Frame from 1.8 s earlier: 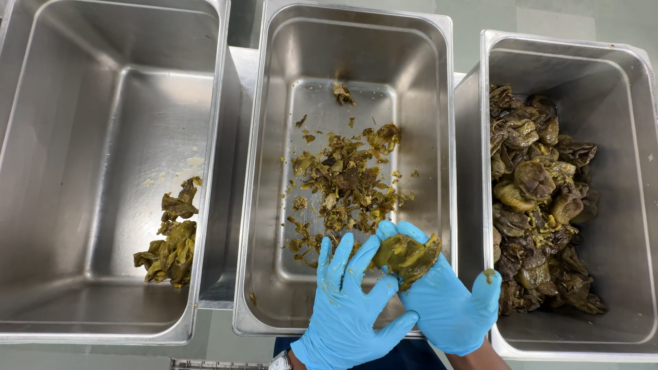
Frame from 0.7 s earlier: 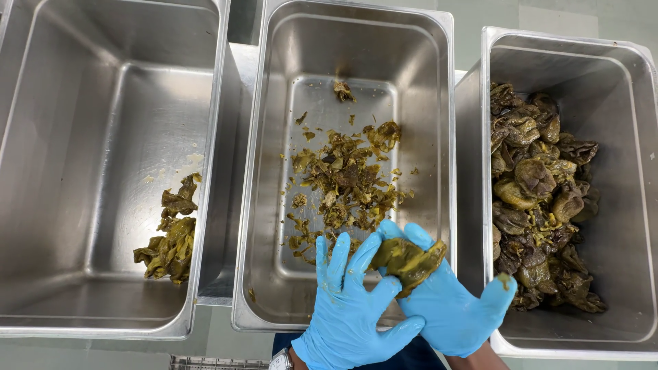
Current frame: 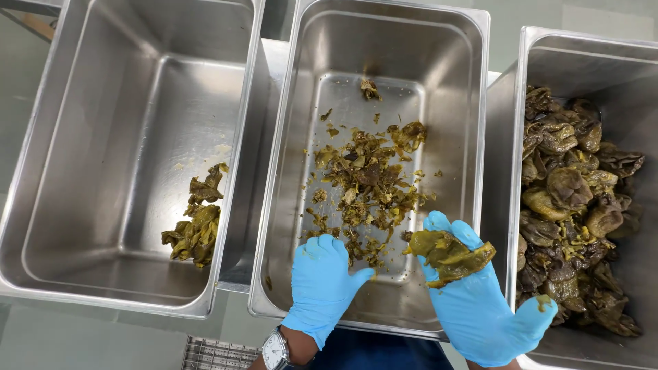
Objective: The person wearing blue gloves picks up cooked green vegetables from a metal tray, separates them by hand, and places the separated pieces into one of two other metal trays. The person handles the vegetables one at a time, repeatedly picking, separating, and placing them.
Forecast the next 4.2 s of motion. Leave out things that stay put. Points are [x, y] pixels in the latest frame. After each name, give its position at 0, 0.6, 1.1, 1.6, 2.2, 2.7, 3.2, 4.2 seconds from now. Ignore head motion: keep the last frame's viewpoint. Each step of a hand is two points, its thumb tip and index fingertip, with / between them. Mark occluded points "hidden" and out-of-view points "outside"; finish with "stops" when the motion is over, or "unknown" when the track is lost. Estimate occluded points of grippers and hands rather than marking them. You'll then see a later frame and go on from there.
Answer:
cooked green pepper: [450, 256] [427, 269] [415, 269] [413, 269] [416, 268] [414, 270] [430, 291] [414, 268]
left hand: [363, 267]/[340, 250] [370, 266]/[352, 265] [405, 290]/[392, 295] [405, 289]/[385, 285] [408, 285]/[393, 283] [403, 285]/[387, 286] [384, 292]/[372, 302] [347, 266]/[350, 245]
right hand: [537, 277]/[444, 218] [534, 278]/[436, 234] [510, 276]/[415, 241] [507, 275]/[416, 245] [504, 277]/[423, 243] [501, 277]/[423, 250] [504, 286]/[442, 278] [499, 260]/[421, 232]

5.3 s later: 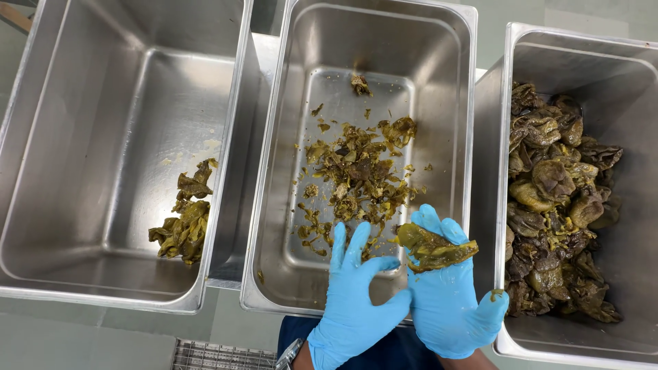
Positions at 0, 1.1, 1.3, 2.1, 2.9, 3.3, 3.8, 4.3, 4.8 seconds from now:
cooked green pepper: [434, 250] [422, 243] [432, 238] [395, 247] [377, 268] [385, 259] [359, 261] [373, 264] [384, 264]
left hand: [403, 293]/[391, 271] [390, 289]/[377, 280] [375, 290]/[370, 275] [374, 290]/[366, 272] [349, 265]/[375, 238] [376, 276]/[381, 238] [372, 278]/[355, 229] [370, 292]/[362, 229] [371, 288]/[375, 232]
right hand: [505, 293]/[444, 226] [503, 257]/[440, 212] [491, 252]/[440, 211] [454, 232]/[392, 217] [441, 264]/[422, 222] [403, 270]/[421, 229] [411, 263]/[416, 234] [386, 277]/[397, 228] [394, 270]/[399, 239]

